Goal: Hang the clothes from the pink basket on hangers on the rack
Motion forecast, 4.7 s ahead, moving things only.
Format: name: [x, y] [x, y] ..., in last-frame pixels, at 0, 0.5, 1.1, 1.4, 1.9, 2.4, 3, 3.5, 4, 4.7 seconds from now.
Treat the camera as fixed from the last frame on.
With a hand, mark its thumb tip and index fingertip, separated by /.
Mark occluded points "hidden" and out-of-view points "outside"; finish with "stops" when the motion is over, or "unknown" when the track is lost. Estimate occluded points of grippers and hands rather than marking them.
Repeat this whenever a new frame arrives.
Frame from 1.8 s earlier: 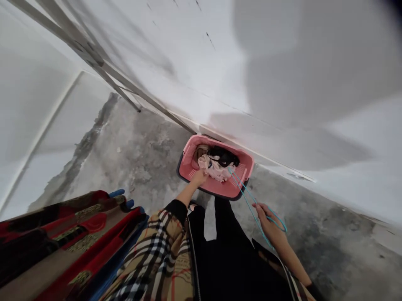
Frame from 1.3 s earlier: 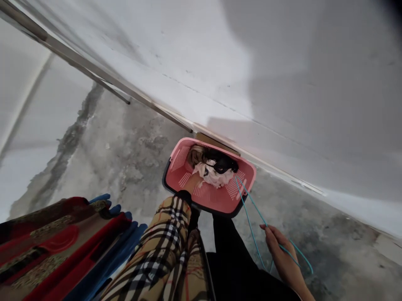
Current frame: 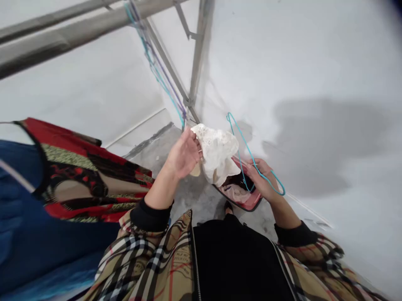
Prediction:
cream lace top: [217, 154] [169, 182] [154, 227] [167, 229] [167, 266] outside [150, 280] [170, 244] [188, 215] [189, 216]
turquoise hanger: [248, 173] [210, 163] [172, 180] [155, 184] [152, 203] [148, 201] [147, 206] [146, 211] [176, 162] [199, 169]
left hand: [189, 124]/[208, 134] [135, 158]/[157, 159] [146, 241]/[149, 209] [188, 248]/[173, 221] outside outside [152, 299]/[146, 274] [153, 222]/[151, 215] [192, 228]/[182, 221] [165, 227]/[169, 226]

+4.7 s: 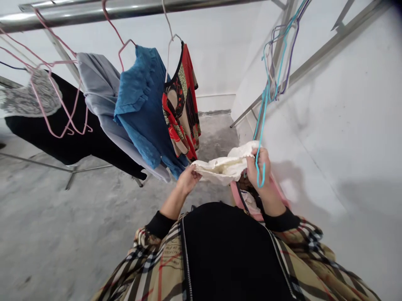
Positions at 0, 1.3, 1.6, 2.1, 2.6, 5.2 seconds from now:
cream lace top: [225, 167] [205, 172] [209, 184] [206, 180] [200, 181] [212, 96]
turquoise hanger: [263, 138] [225, 171] [229, 171] [231, 184] [209, 174] [211, 21]
left hand: [199, 165]/[201, 167] [212, 177]/[214, 174] [211, 177]/[211, 171] [206, 184]/[209, 179] [188, 178]/[191, 174] [184, 175]/[184, 169]
right hand: [248, 157]/[250, 156] [219, 172]/[218, 179] [225, 169]/[226, 174] [227, 175]/[226, 170] [219, 171]/[218, 170] [227, 75]/[224, 52]

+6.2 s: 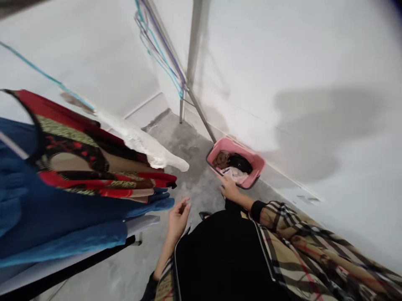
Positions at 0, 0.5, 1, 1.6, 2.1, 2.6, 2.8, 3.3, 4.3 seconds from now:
white top with blue trim: [232, 174] [232, 174] [227, 171] [232, 164] [203, 179] [191, 166] [191, 163] [191, 166] [190, 172]
left hand: [191, 204]/[189, 198] [221, 184]/[218, 185] [218, 188]/[216, 193] [218, 159]/[224, 164] [199, 159]/[201, 161] [172, 176]/[176, 164] [157, 176]/[156, 165] unknown

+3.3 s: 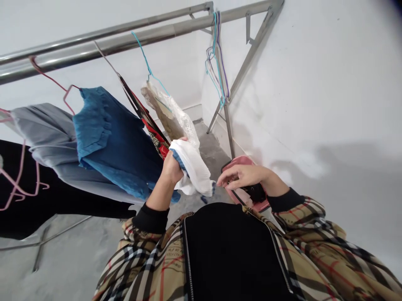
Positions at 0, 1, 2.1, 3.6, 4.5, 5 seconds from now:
white top with blue trim: [212, 158] [211, 161] [192, 189] [180, 194] [183, 195] [183, 180]
turquoise hanger: [215, 67] [215, 67] [215, 67] [215, 67] [216, 67] [230, 124]
right hand: [228, 187]/[217, 184] [235, 136]/[237, 136] [238, 139]/[237, 139] [232, 90]/[236, 78] [231, 76]/[228, 80] [233, 149]/[226, 148]

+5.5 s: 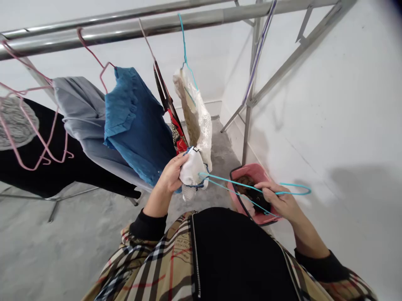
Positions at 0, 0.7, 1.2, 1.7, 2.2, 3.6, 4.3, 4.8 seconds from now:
white top with blue trim: [193, 172] [202, 167] [207, 182] [201, 175] [205, 189] [208, 183] [222, 179] [260, 190]
turquoise hanger: [255, 149] [250, 179] [251, 182] [251, 186] [238, 182] [210, 166] [219, 165] [247, 160]
left hand: [192, 156]/[194, 155] [217, 182]/[227, 172] [203, 158]/[205, 159] [210, 165]/[213, 160] [212, 179]/[219, 174] [182, 171]/[189, 164] [196, 170]/[201, 164] [213, 175]/[213, 156]

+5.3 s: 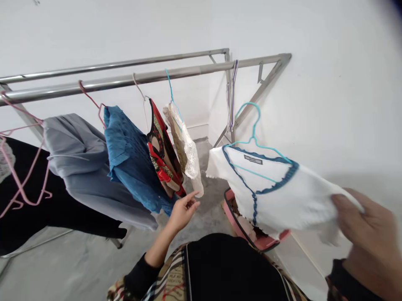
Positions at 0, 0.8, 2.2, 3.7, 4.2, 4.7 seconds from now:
white top with blue trim: [270, 192] [199, 147] stops
turquoise hanger: [253, 144] [184, 102] stops
pale grey wire hanger: hidden hidden [255, 86] [296, 222] [290, 264] [293, 248]
pale pinkish-white garment: [245, 223] [245, 223] [245, 223] [245, 223] [248, 220] [251, 217]
left hand: [198, 201]/[199, 192] [197, 210]/[198, 202] [203, 206]/[200, 200] [238, 211]/[238, 209] unknown
right hand: [320, 192]/[312, 193] [198, 131]/[198, 133] [273, 98]/[270, 99] [300, 228]/[294, 232] [296, 268]/[290, 274] [299, 251]/[292, 258]

